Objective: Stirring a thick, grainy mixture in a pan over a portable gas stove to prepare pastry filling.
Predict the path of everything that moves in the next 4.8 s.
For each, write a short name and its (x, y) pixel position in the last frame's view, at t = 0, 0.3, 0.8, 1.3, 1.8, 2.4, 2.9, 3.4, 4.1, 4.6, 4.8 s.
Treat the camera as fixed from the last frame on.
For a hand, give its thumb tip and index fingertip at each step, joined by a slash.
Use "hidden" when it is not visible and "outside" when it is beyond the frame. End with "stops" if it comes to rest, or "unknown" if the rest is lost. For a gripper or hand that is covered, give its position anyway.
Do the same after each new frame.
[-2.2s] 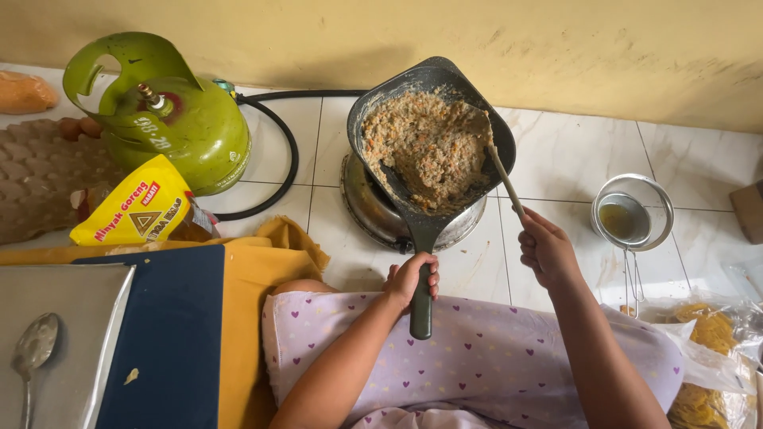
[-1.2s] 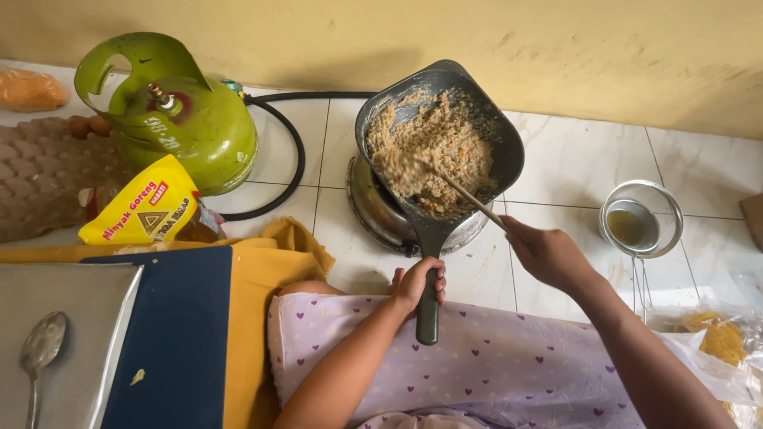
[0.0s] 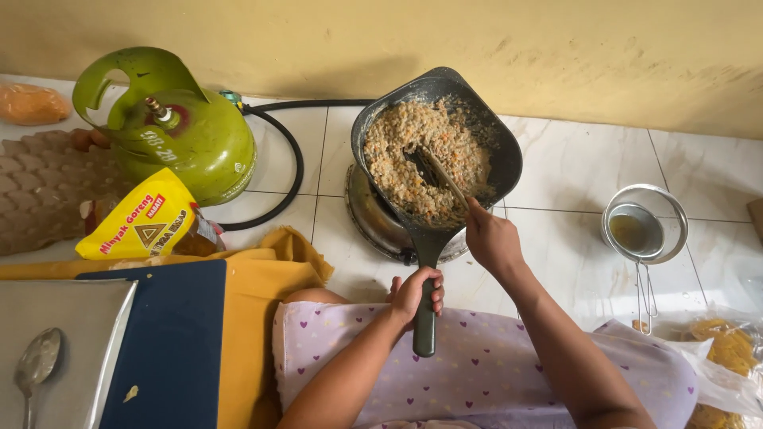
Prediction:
long-handled spatula: (451, 185) (454, 190) (513, 216) (503, 193) (463, 187) (516, 219) (499, 165) (446, 178) (512, 230) (470, 239) (445, 221)
right hand: (469, 217)/(466, 200) (482, 229)/(477, 212) (576, 268)/(567, 241) (534, 234)/(527, 215) (482, 226)/(479, 208) (573, 275)/(566, 262) (520, 198)/(515, 199) (475, 207)/(473, 207) (589, 294)/(580, 266) (507, 281)/(507, 269) (469, 265)/(470, 253)

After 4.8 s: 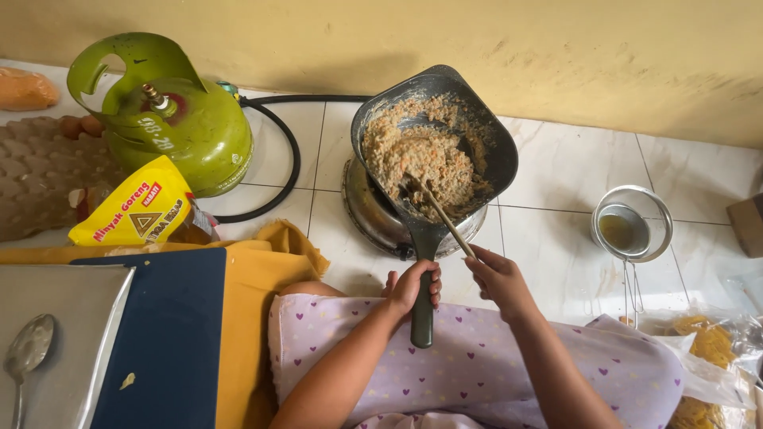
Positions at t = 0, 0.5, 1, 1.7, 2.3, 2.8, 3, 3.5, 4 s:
long-handled spatula: (444, 217) (440, 176) (494, 188) (434, 156) (459, 207) (511, 227) (475, 227) (430, 174) (528, 218)
right hand: (467, 260)/(467, 249) (457, 202)/(459, 207) (512, 233)/(505, 225) (451, 196)/(452, 189) (515, 240)/(509, 229) (585, 266)/(576, 251) (521, 268)/(518, 256) (459, 217)/(459, 210) (596, 258)/(588, 242)

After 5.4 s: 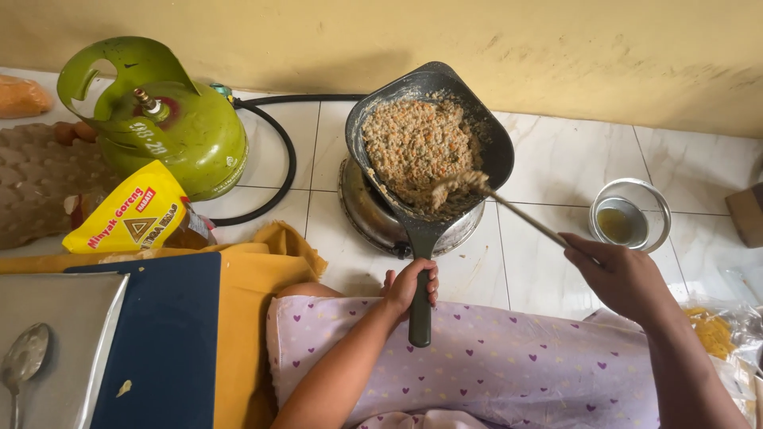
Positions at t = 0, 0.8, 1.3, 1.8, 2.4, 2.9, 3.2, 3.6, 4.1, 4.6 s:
long-handled spatula: (513, 209) (449, 167) (484, 204) (484, 225) (452, 170) (484, 204) (524, 168) (471, 154) (424, 169) (505, 213)
right hand: (569, 253)/(562, 237) (464, 199)/(464, 197) (549, 248)/(537, 221) (524, 273)/(513, 255) (474, 205)/(471, 188) (530, 253)/(520, 233) (556, 225)/(554, 206) (486, 184)/(486, 182) (469, 216)/(461, 195) (575, 268)/(561, 244)

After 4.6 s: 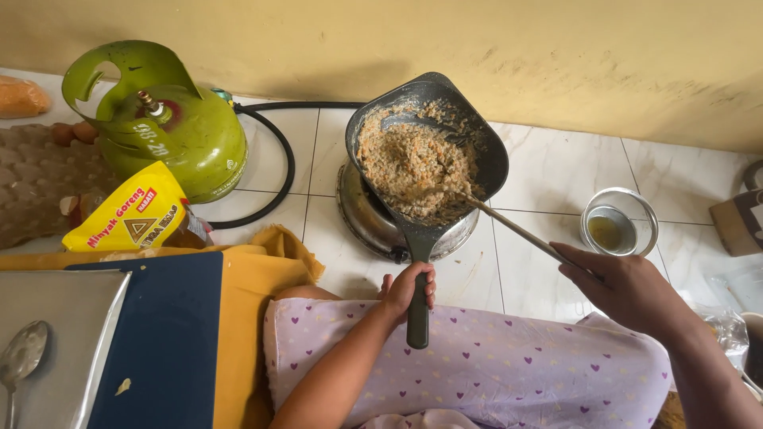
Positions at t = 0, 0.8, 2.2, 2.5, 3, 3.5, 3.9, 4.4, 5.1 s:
long-handled spatula: (501, 218) (414, 205) (403, 174) (424, 160) (491, 177) (468, 156) (429, 157) (435, 191) (506, 224)
right hand: (569, 271)/(555, 248) (429, 252)/(429, 231) (406, 214)/(408, 202) (433, 191)/(433, 190) (496, 229)/(501, 217) (475, 185)/(475, 179) (444, 194)/(446, 183) (478, 229)/(463, 209) (563, 263)/(545, 235)

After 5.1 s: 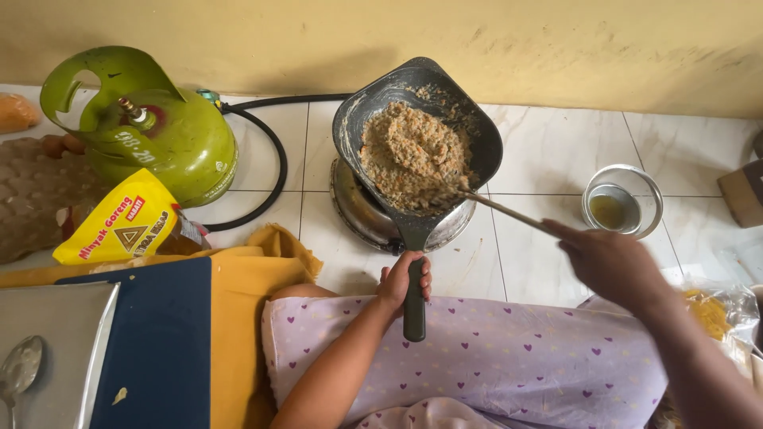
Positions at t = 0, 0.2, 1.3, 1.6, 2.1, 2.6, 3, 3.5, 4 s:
long-handled spatula: (501, 209) (464, 206) (496, 186) (467, 174) (444, 182) (507, 191) (504, 156) (439, 181) (478, 200)
right hand: (561, 245)/(541, 217) (502, 246)/(490, 224) (542, 214)/(533, 194) (494, 207)/(493, 189) (489, 220)/(476, 203) (563, 230)/(554, 207) (526, 202)/(526, 186) (458, 211)/(457, 206) (541, 247)/(527, 218)

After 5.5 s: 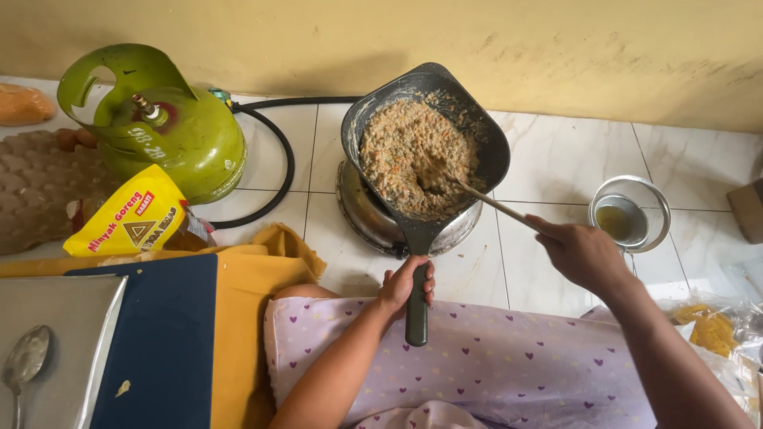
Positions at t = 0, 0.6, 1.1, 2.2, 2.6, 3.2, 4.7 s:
long-handled spatula: (488, 200) (455, 229) (434, 186) (446, 214) (513, 225) (448, 187) (478, 175)
right hand: (542, 238)/(525, 215) (490, 276)/(487, 256) (459, 230)/(453, 221) (485, 267)/(480, 253) (579, 281)/(565, 252) (469, 229)/(469, 211) (505, 208)/(502, 192)

